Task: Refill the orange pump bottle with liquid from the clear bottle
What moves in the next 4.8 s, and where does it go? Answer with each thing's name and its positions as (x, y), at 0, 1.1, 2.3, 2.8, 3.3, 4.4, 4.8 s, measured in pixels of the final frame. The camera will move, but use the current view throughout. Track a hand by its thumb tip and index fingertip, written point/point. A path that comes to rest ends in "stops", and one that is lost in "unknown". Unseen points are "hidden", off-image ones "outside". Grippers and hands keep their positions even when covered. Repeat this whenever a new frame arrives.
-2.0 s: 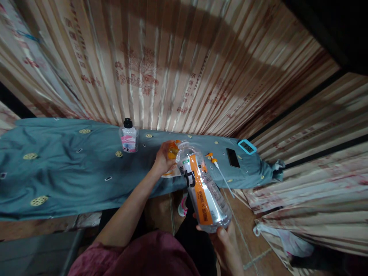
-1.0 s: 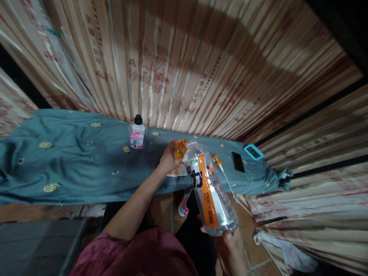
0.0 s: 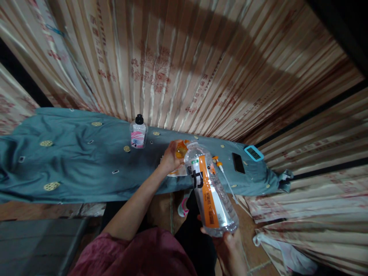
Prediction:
right hand: (223, 230)/(219, 205) (224, 231)/(218, 204) (224, 230)/(218, 204) (225, 235)/(219, 205) (226, 238)/(219, 206) (222, 234)/(219, 205) (222, 234)/(218, 206)

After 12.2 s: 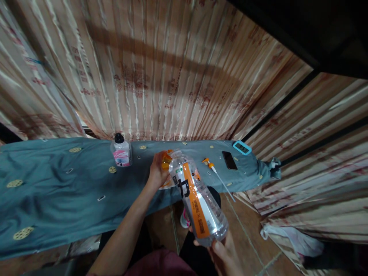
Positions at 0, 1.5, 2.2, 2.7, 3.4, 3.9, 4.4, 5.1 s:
right hand: (213, 242)/(208, 219) (215, 238)/(208, 209) (215, 239)/(209, 209) (213, 239)/(209, 219) stops

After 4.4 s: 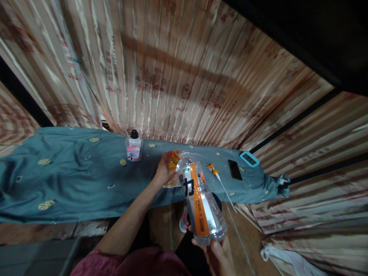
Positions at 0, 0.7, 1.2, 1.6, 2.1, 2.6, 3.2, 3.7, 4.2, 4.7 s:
right hand: (211, 239)/(208, 221) (211, 241)/(209, 223) (211, 241)/(208, 221) (211, 241)/(208, 223) (211, 241)/(208, 217) (210, 240)/(208, 219) (210, 238)/(209, 215) (211, 242)/(209, 222) (211, 248)/(207, 224) (209, 244)/(207, 220)

